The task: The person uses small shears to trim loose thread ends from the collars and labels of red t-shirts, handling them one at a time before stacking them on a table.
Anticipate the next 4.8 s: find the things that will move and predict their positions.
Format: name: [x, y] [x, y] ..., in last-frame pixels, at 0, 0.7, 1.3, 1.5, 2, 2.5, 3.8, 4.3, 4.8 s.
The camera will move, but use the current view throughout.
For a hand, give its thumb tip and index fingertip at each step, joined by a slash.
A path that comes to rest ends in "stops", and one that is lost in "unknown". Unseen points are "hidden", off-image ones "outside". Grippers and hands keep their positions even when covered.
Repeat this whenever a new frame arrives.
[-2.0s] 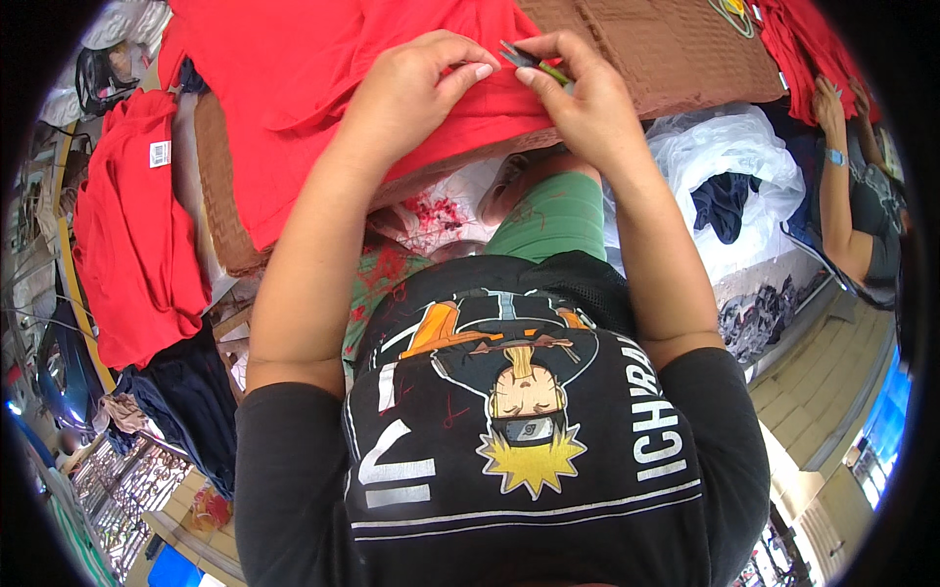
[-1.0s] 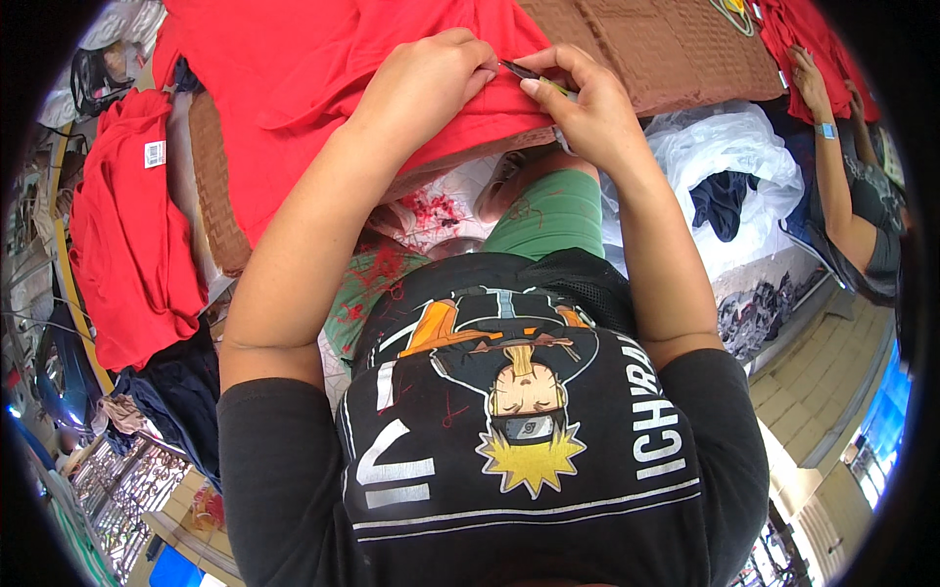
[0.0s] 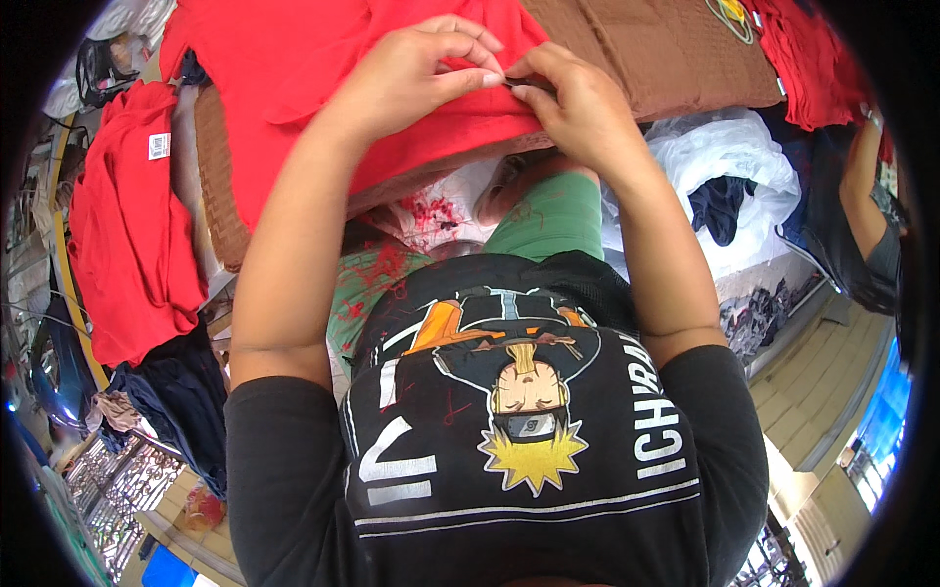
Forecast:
small thread shears: [529, 84] [451, 77] [381, 79] [366, 112] [356, 128] [354, 108] [382, 124] [357, 144] [330, 178]
red t-shirt: [338, 62] [447, 51] [381, 59] [393, 47] [390, 51] [401, 44] [367, 74] [356, 78] [352, 83]
left hand: [492, 70]/[493, 66] [284, 154]/[287, 138] [344, 151]/[313, 134] [345, 151]/[327, 142] [309, 141]/[317, 134] [248, 201]/[275, 206] [290, 186]/[289, 181] [298, 193]/[294, 176] [289, 185]/[287, 178]
right hand: [521, 87]/[518, 70] [717, 6]/outside [369, 92]/[371, 67] [352, 126]/[353, 108] [349, 141]/[347, 122] [345, 121]/[342, 102] [369, 140]/[368, 116] [348, 161]/[343, 136] [328, 185]/[321, 169]

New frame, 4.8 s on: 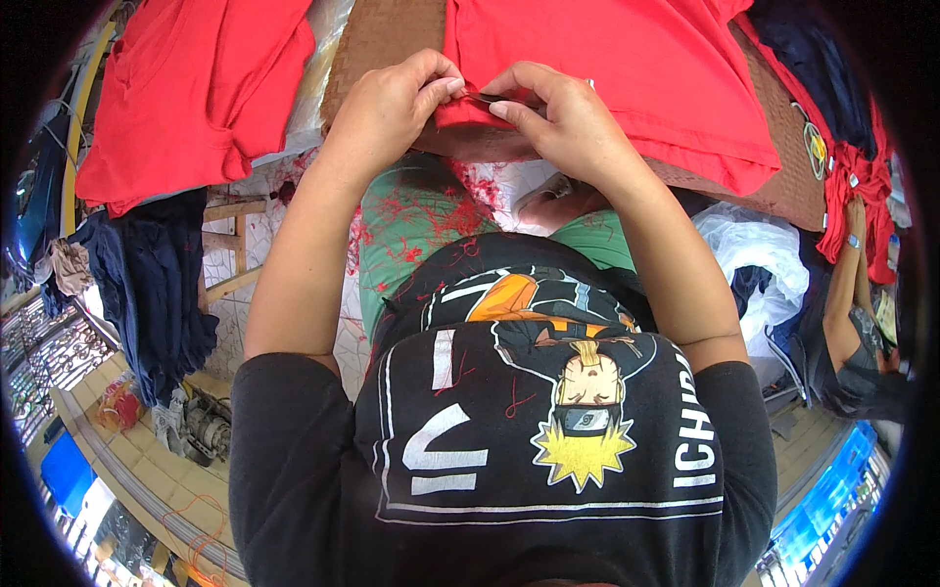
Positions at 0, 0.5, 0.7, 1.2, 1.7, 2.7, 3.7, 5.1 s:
small thread shears: [502, 103] [540, 65] [626, 54] [641, 94] [627, 93] [597, 93] [617, 87] hidden
red t-shirt: [587, 41] [622, 35] [622, 35] [629, 20] [627, 30] [626, 46] [617, 41] [647, 21]
left hand: [459, 84]/[450, 77] [311, 66]/[337, 104] [331, 17]/outside [450, 41]/[451, 18] [445, 23]/[466, 42] [564, 71]/[554, 68] [563, 93]/[550, 87] [540, 34]/outside
right hand: [499, 107]/[495, 90] [526, 77]/[525, 55] [608, 58]/[605, 38] [642, 99]/[631, 70] [742, 69]/[735, 64] [594, 100]/[598, 82] [601, 93]/[610, 75] [781, 127]/[785, 106]

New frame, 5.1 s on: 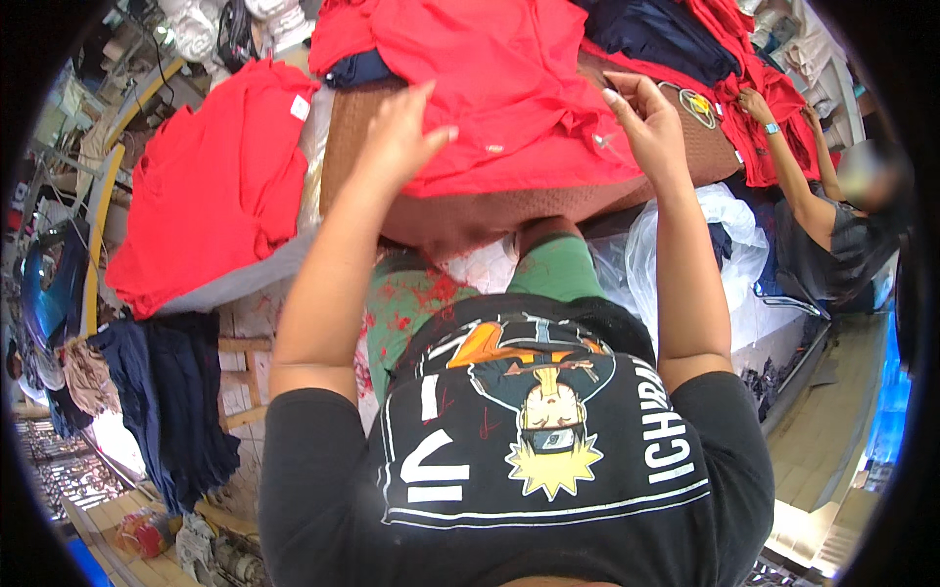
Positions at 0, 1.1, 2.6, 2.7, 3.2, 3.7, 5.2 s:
small thread shears: hidden hidden [567, 153] [568, 145] [565, 142] [572, 152] [539, 158]
red t-shirt: [499, 85] [391, 56] [412, 139] [410, 139] [410, 138] [415, 139] [406, 137]
left hand: [445, 125]/[429, 84] [387, 141]/[380, 131] [522, 172]/[524, 160] [517, 163]/[516, 160] [521, 175]/[519, 152] [516, 176]/[516, 170] [489, 122]/[506, 120]
right hand: [605, 92]/[605, 79] [530, 9]/[540, 13] [554, 159]/[547, 141] [549, 152]/[545, 140] [544, 147]/[543, 137] [558, 160]/[562, 141] [533, 164]/[537, 151]

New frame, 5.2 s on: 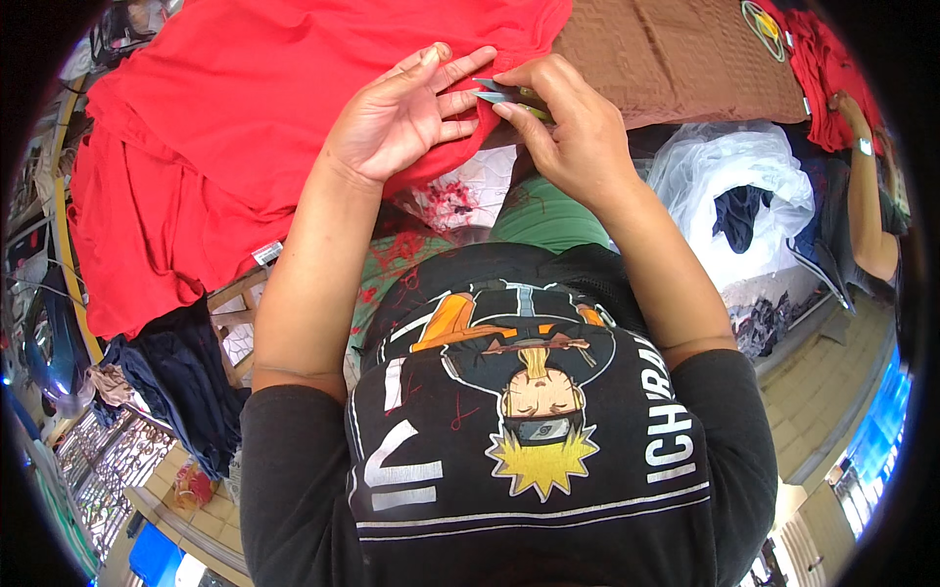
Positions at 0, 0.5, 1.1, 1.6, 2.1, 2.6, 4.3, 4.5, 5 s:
small thread shears: [514, 98] [673, 37] [658, 35] [535, 249] [607, 166] [688, 69] [596, 70] [574, 73] [611, 78]
red t-shirt: [316, 81] [324, 87] [324, 87] [324, 87] [324, 87] [324, 87] [342, 66] [354, 59] [338, 72]
left hand: [419, 51]/[449, 44] [483, 200]/[487, 168] outside/[713, 514] [411, 305]/[404, 268] [433, 212]/[422, 196] [411, 237]/[408, 226] [549, 78]/[552, 64] [546, 82]/[545, 69] [546, 85]/[536, 82]
right hand: [502, 109]/[511, 87] [665, 44]/[674, 29] [659, 50]/[667, 35] [553, 236]/[500, 216] [578, 206]/[563, 185] [673, 78]/[653, 55] [573, 75]/[579, 61] [572, 83]/[572, 59] [598, 83]/[599, 64]

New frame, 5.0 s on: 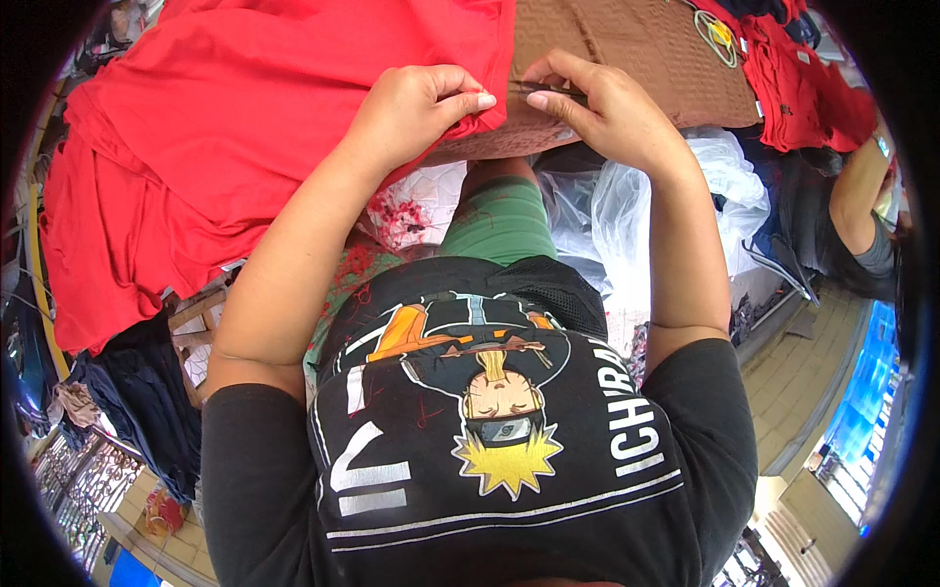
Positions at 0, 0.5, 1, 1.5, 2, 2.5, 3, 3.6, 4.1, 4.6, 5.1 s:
small thread shears: [549, 91] [528, 99] [530, 101] [525, 90] [535, 112] [619, 114] [600, 352] [668, 229] [623, 91] [592, 91] [600, 77]
red t-shirt: [294, 91] [301, 90] [296, 92] [299, 87] [296, 86] [302, 70] [302, 70] [302, 70] [302, 70] [295, 68] [270, 68]
left hand: [487, 100]/[478, 98] [484, 102]/[474, 102] [483, 89]/[473, 88] [485, 101]/[479, 91] [479, 90]/[475, 90] [476, 90]/[445, 127] [520, 313]/[543, 290] outside [643, 314]/[656, 291] [462, 53]/[459, 60] [473, 58]/[474, 56]
right hand: [536, 96]/[539, 78] [521, 113]/[519, 98] [507, 119]/[511, 87] [497, 96]/[504, 88] [516, 112]/[532, 97] [597, 121]/[618, 103] [597, 331]/[584, 352] [653, 247]/[665, 239] [619, 106]/[616, 92] [580, 95]/[573, 73] [580, 83]/[573, 71]

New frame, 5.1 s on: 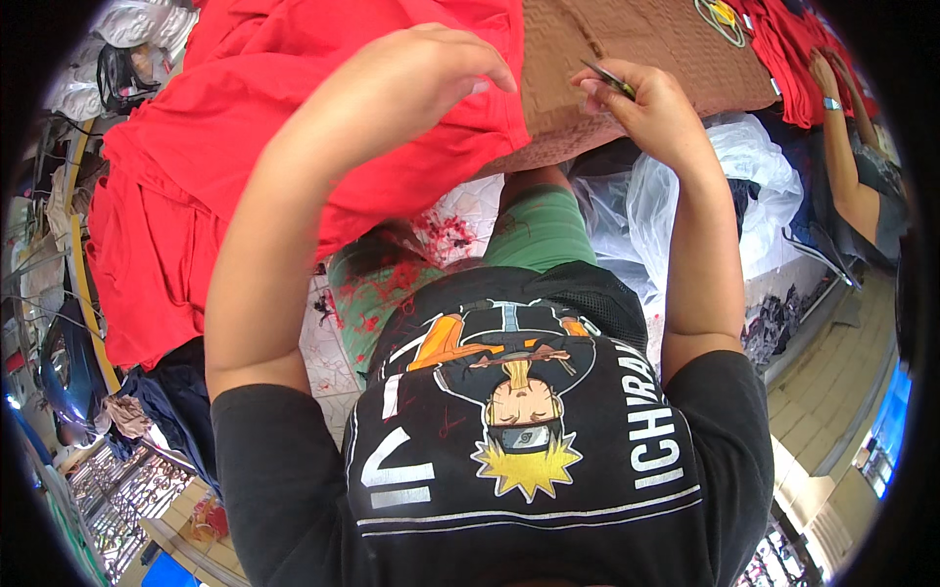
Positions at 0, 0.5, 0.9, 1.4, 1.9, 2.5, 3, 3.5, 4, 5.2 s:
small thread shears: [611, 81] [576, 95] [538, 106] [557, 88] [551, 115] [536, 120] [540, 105] [586, 90] [525, 23] [696, 44]
red t-shirt: [301, 106] [326, 106] [315, 97] [305, 115] [314, 109] [306, 111] [308, 113] [301, 97] [274, 124] [376, 73]
left hand: [482, 80]/[483, 78] [495, 121]/[522, 105] [471, 111]/[474, 98] [469, 152]/[453, 119] [478, 140]/[469, 99] [472, 127]/[463, 93] [475, 140]/[465, 110] [478, 3]/outside [400, 23]/[415, 3] [273, 128]/[265, 90]
right hand: [592, 89]/[585, 77] [551, 105]/[560, 117] [494, 120]/[505, 136] [506, 89]/[500, 116] [493, 119]/[495, 103] [509, 129]/[530, 102] [511, 118]/[538, 89] [544, 84]/[563, 77] [481, 11]/[492, 49] [651, 38]/[645, 33]

